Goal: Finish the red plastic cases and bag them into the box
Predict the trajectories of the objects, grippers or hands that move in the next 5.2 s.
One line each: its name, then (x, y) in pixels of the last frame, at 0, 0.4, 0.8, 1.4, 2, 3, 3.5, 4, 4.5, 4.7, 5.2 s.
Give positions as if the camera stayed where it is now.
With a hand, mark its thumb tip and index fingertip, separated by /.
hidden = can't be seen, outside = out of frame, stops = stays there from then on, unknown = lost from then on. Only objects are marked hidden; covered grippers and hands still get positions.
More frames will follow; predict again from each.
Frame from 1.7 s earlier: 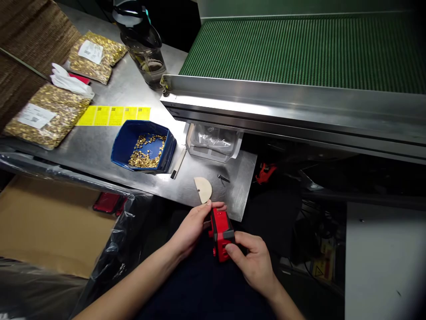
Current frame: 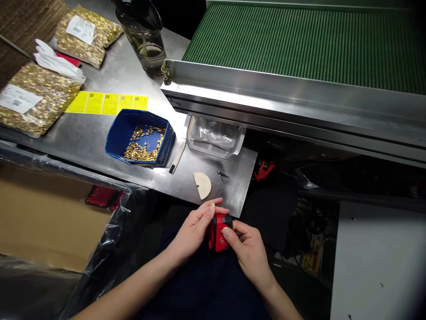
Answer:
red and black plastic case: (221, 232) (217, 219) (221, 225) (223, 230) (228, 220) (183, 244) (204, 264) (215, 257) (215, 264) (210, 267) (208, 264)
cream half-round pad: (203, 185) (203, 185) (203, 185) (203, 185) (203, 185) (205, 186) (221, 277) (209, 272) (223, 276) (231, 278) (223, 264)
left hand: (218, 208)/(230, 213) (214, 199)/(224, 199) (216, 201)/(226, 198) (219, 200)/(230, 204) (222, 238)/(219, 195) (171, 213)/(193, 213) (205, 220)/(219, 222) (218, 221)/(228, 230) (218, 223)/(230, 233) (217, 223)/(228, 233) (213, 221)/(225, 232)
right hand: (224, 228)/(220, 238) (216, 241)/(213, 234) (223, 234)/(221, 248) (224, 225)/(218, 237) (241, 210)/(234, 221) (204, 193)/(205, 190) (225, 286)/(222, 278) (224, 286)/(223, 283) (229, 286)/(234, 289) (229, 282)/(234, 289) (227, 272)/(229, 278)

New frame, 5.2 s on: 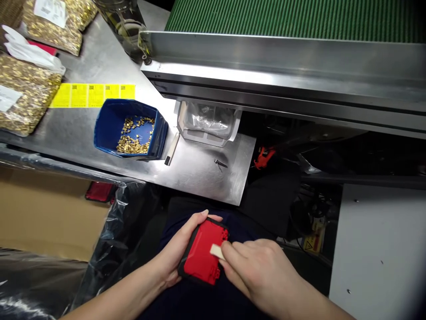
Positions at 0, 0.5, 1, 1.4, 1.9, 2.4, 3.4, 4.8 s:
red and black plastic case: (204, 252) (208, 246) (209, 246) (209, 248) (207, 249) (204, 249) (185, 213) (178, 218)
cream half-round pad: (217, 252) (216, 248) (216, 244) (223, 251) (225, 251) (249, 245) (214, 186) (197, 173)
orange air blow gun: (264, 157) (264, 157) (264, 157) (264, 157) (264, 157) (264, 157) (264, 157) (209, 223)
left hand: (209, 211)/(222, 220) (212, 206)/(223, 218) (212, 208)/(223, 219) (213, 209)/(223, 218) (210, 209)/(222, 217) (206, 210)/(223, 215) (181, 189)/(194, 193) (170, 210)/(177, 198)
right hand: (223, 259)/(226, 264) (226, 258)/(228, 263) (227, 257)/(230, 264) (229, 254)/(231, 262) (229, 255)/(232, 261) (248, 249)/(245, 250) (209, 181)/(210, 180) (217, 230)/(217, 223)

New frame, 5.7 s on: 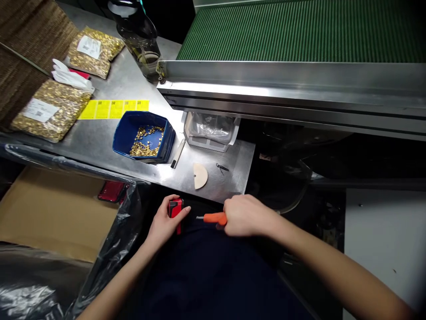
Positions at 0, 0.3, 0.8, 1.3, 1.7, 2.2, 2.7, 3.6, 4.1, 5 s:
red and black plastic case: (176, 212) (165, 218) (201, 225) (195, 215) (197, 221) (203, 220) (236, 197) (229, 219) (231, 188) (231, 185)
orange air blow gun: (216, 219) (224, 238) (229, 211) (259, 178) (259, 166) (263, 163) stops
small clear plastic bag: hidden hidden hidden hidden hidden hidden hidden hidden (214, 139) (239, 176)
left hand: (189, 209)/(180, 198) (164, 202)/(180, 201) (190, 240)/(213, 201) (191, 203)/(198, 190) (191, 208)/(204, 196) (194, 205)/(208, 196) (210, 198)/(222, 205) (215, 212)/(225, 199) (214, 141)/(216, 143) (241, 167)/(238, 174)
right hand: (223, 228)/(229, 224) (236, 242)/(238, 240) (240, 216)/(241, 214) (264, 174)/(258, 168) (260, 167)/(258, 159) (268, 170)/(265, 164) (248, 189)/(239, 191) (241, 206)/(228, 211) (230, 194)/(238, 192) (229, 185)/(238, 174)

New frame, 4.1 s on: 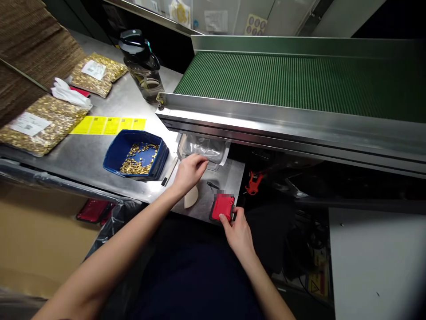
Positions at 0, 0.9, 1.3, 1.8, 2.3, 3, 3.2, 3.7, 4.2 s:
red and black plastic case: (223, 207) (222, 205) (222, 205) (222, 205) (222, 205) (222, 205) (222, 205) (223, 207) (246, 229)
small clear plastic bag: (208, 160) (230, 197) (220, 217) (216, 225) (213, 222) (202, 232) (197, 232) (200, 233) (228, 218)
left hand: (207, 162)/(209, 163) (231, 189)/(229, 195) (226, 205)/(227, 192) (221, 215)/(209, 217) (213, 235)/(208, 232) (191, 231)/(192, 235) (195, 242)/(185, 244) (191, 224)/(184, 237) (225, 205)/(211, 222)
right hand: (222, 215)/(230, 212) (220, 207)/(229, 195) (227, 207)/(224, 208) (224, 220)/(219, 218) (207, 225)/(212, 234) (208, 217)/(211, 226) (200, 237)/(204, 223) (222, 216)/(221, 219) (252, 251)/(251, 249)

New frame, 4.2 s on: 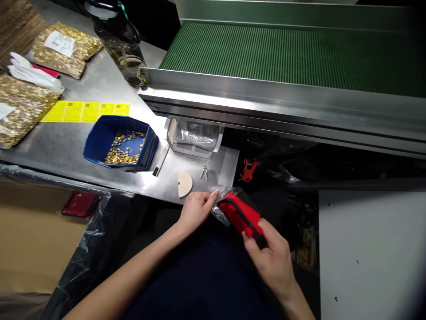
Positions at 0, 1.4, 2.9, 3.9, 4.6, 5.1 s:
red and black plastic case: (241, 214) (239, 208) (225, 203) (221, 202) (223, 205) (227, 206)
small clear plastic bag: (223, 204) (235, 205) (223, 206) (219, 202) (221, 203) (225, 202)
left hand: (219, 192)/(205, 210) (243, 226)/(243, 231) (202, 200)/(209, 202) (207, 202)/(207, 205) (215, 217)/(224, 210) (218, 212)/(220, 191)
right hand: (246, 234)/(246, 233) (241, 216)/(236, 216) (254, 202)/(250, 205) (232, 198)/(232, 203) (223, 214)/(216, 206) (235, 196)/(231, 198)

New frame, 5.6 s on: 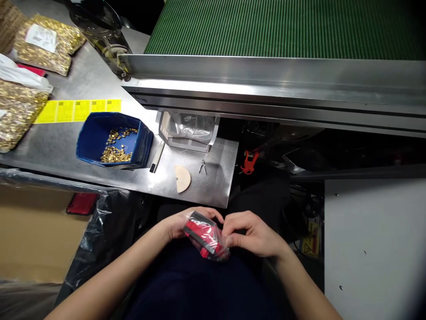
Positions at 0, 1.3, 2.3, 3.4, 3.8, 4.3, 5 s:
red and black plastic case: (205, 236) (212, 219) (201, 218) (108, 248) (41, 209) (56, 203) (48, 207)
small clear plastic bag: (207, 236) (212, 218) (199, 217) (123, 249) (41, 209) (56, 203) (48, 207)
left hand: (216, 214)/(220, 218) (199, 199)/(224, 223) (198, 202)/(210, 228) (73, 261)/(85, 252) (38, 192)/(40, 197) (60, 190)/(59, 191) (18, 194)/outside
right hand: (223, 242)/(224, 246) (229, 225)/(228, 229) (218, 239)/(215, 234) (186, 223)/(184, 208) (195, 226)/(194, 222) (197, 229)/(197, 226) (250, 188)/(250, 183)

